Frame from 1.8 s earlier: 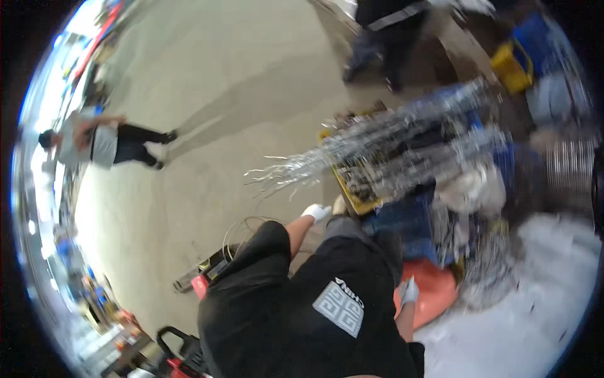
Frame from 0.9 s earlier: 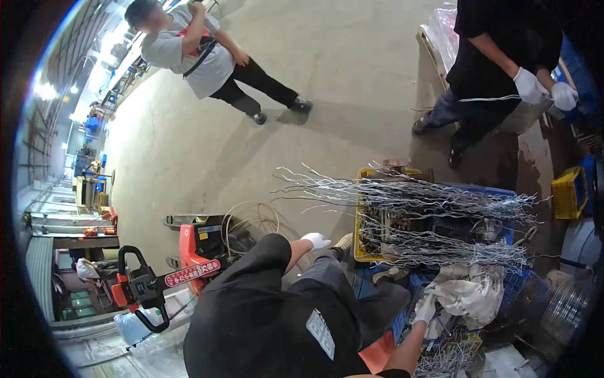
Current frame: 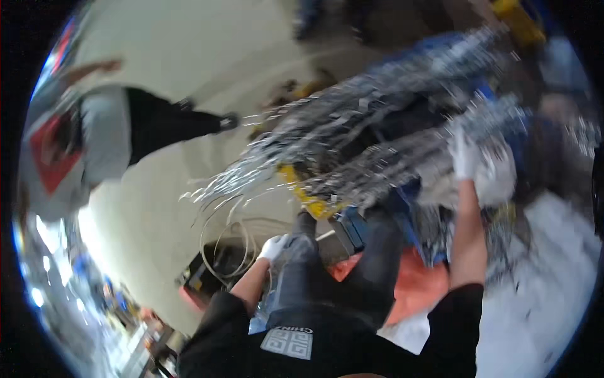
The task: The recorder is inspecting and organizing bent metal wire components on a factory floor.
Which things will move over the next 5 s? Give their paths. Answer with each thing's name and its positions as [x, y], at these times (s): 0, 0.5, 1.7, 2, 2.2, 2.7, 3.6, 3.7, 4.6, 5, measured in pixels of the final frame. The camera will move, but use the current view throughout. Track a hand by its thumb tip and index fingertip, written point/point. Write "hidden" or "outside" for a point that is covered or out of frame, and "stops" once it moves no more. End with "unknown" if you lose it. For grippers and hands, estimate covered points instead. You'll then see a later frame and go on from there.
bent metal wire hook with black tips: hidden [448, 101] [485, 163] [465, 227] [451, 269] [400, 312] [378, 298] [366, 294] [350, 281] [351, 262]
left hand: [286, 237]/[286, 245] [274, 247]/[277, 254] [271, 234]/[274, 241] [283, 215]/[285, 214] [342, 226]/[353, 212] [327, 293]/[341, 284] [330, 247]/[332, 240] [317, 240]/[319, 236] [310, 232]/[309, 226] [303, 230]/[298, 224]
right hand: [458, 132]/[453, 137] [437, 110]/[445, 106] [486, 177]/[489, 161] [435, 242]/[436, 229] [416, 285]/[416, 271] [434, 327]/[441, 317] [431, 294]/[418, 291] [414, 290]/[400, 285] [374, 244]/[372, 254] [397, 230]/[387, 238]

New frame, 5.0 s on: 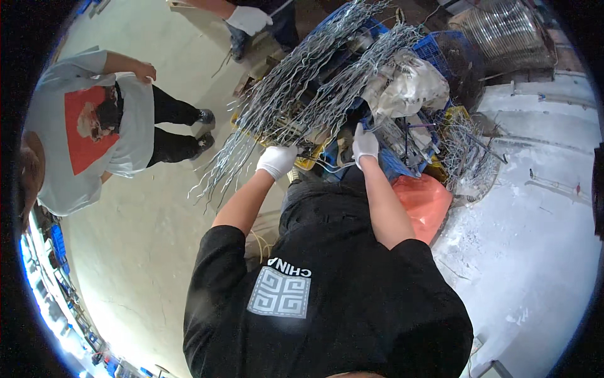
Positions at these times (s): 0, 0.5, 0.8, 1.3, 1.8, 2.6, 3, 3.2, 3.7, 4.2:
bent metal wire hook with black tips: [342, 167] [357, 157] [356, 152] [353, 151] [353, 143] [349, 161] [311, 142] [316, 139] [311, 187] [304, 204]
crumpled white sack: [406, 86] [406, 86] [410, 90] [407, 91] [409, 87] [390, 101] stops
left hand: [293, 156]/[288, 156] [301, 161]/[290, 163] [290, 156]/[279, 161] [288, 169]/[278, 173] [285, 147]/[272, 157] [298, 194]/[287, 200] [271, 202]/[269, 205] [277, 201]/[276, 204] [277, 232]/[278, 237] [282, 244]/[284, 250]
right hand: [359, 125]/[358, 142] [400, 114]/[393, 116] [416, 109]/[412, 114] [429, 107]/[419, 108] [437, 106]/[429, 108] [423, 105]/[421, 95] [348, 59]/[341, 53] [338, 42]/[330, 30] [322, 97]/[312, 92] [324, 123]/[312, 118]

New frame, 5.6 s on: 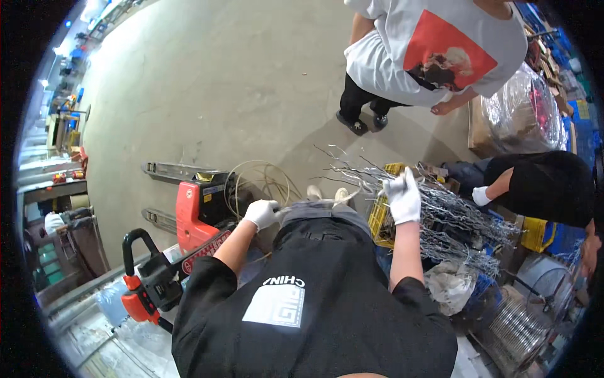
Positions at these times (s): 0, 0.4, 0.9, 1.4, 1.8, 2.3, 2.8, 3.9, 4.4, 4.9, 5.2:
bent metal wire hook with black tips: [340, 200] [328, 155] [250, 126] [249, 55] [271, 13] outside outside [478, 37] [493, 65] [534, 173] [537, 238]
left hand: [280, 212]/[272, 213] [269, 171]/[258, 173] [224, 147]/[220, 154] [239, 79]/[241, 88] [255, 28]/[250, 36] outside/[284, 4] outside [470, 33]/[465, 31] [485, 62]/[482, 64] [532, 158]/[528, 156] [548, 231]/[542, 228]
right hand: [409, 172]/[405, 175] [365, 136]/[355, 131] [229, 100]/[228, 102] [232, 43]/[225, 56] outside outside outside [499, 59]/[492, 49] [509, 92]/[506, 79] [514, 152]/[510, 153] [515, 168]/[505, 178]

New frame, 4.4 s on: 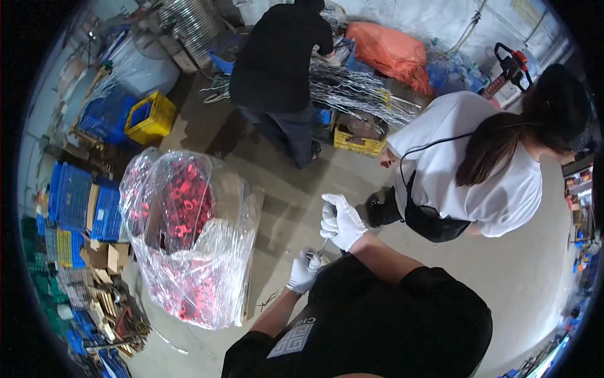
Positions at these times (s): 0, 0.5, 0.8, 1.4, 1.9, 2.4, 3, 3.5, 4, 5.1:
bent metal wire hook with black tips: [324, 246] [300, 91] [336, 27] [374, 51] [365, 63] [341, 85] [350, 93] [345, 99] [343, 81] [376, 59]
left hand: [318, 257]/[316, 256] [296, 107]/[301, 112] [334, 21]/[341, 28] [374, 47]/[372, 50] [371, 59]/[368, 60] [338, 77]/[338, 78] [342, 86]/[344, 87] [341, 93]/[343, 93] [348, 84]/[350, 84] [355, 69]/[351, 65]
right hand: [328, 194]/[334, 212] [337, 118]/[327, 125] [337, 103]/[341, 101] [392, 105]/[393, 100] [389, 108]/[388, 105] [378, 109]/[377, 110] [384, 118]/[384, 119] [380, 122]/[381, 123] [360, 93]/[362, 95] [380, 54]/[378, 54]

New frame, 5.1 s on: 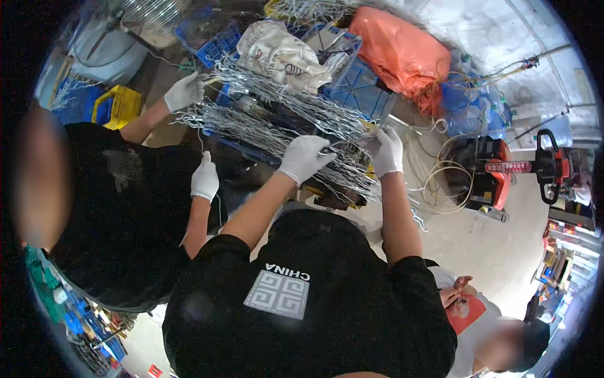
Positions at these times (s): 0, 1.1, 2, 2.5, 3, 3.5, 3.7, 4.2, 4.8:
bent metal wire hook with black tips: [370, 140] [312, 157] [280, 107] [276, 61] [345, 72] [381, 95] [381, 101] [389, 113] [398, 128]
left hand: [332, 154]/[328, 141] [320, 165]/[307, 168] [289, 122]/[294, 126] [274, 123]/[279, 124] [339, 134]/[342, 146] [368, 143]/[370, 160] [371, 141]/[369, 155] [382, 143]/[377, 150] [381, 146]/[375, 149]
right hand: [379, 131]/[376, 129] [426, 176]/[414, 172] [370, 222]/[364, 228] [372, 218]/[366, 223] [357, 127]/[358, 115] [369, 127]/[367, 126] [374, 125]/[374, 123] [386, 129]/[385, 128] [396, 132]/[389, 133]

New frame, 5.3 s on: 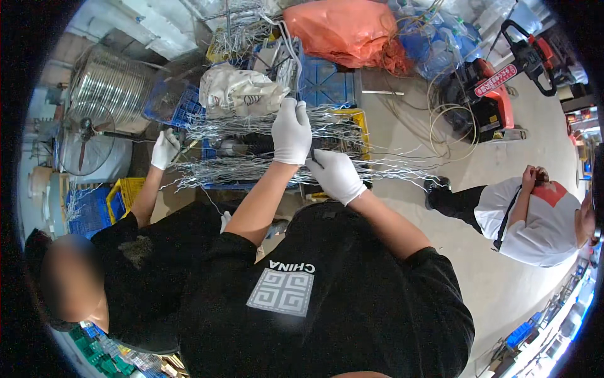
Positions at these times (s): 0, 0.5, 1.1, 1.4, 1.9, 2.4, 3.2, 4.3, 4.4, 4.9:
bent metal wire hook with black tips: [296, 83] [310, 93] [304, 94] [319, 85] [369, 86] [341, 66] [331, 72] [273, 71] [279, 70] [343, 54]
left hand: [304, 107]/[297, 108] [310, 108]/[311, 110] [296, 119]/[301, 121] [297, 137]/[302, 142] [320, 134]/[326, 140] [340, 87]/[340, 90] [311, 91]/[316, 111] [280, 80]/[297, 98] [285, 79]/[302, 97] [342, 82]/[353, 104]
right hand: [310, 163]/[317, 158] [315, 164]/[307, 169] [327, 157]/[326, 162] [342, 151]/[344, 155] [353, 104]/[346, 98] [347, 101]/[344, 93] [333, 111]/[323, 104] [326, 125]/[319, 150] [332, 128]/[328, 157] [342, 131]/[339, 132]

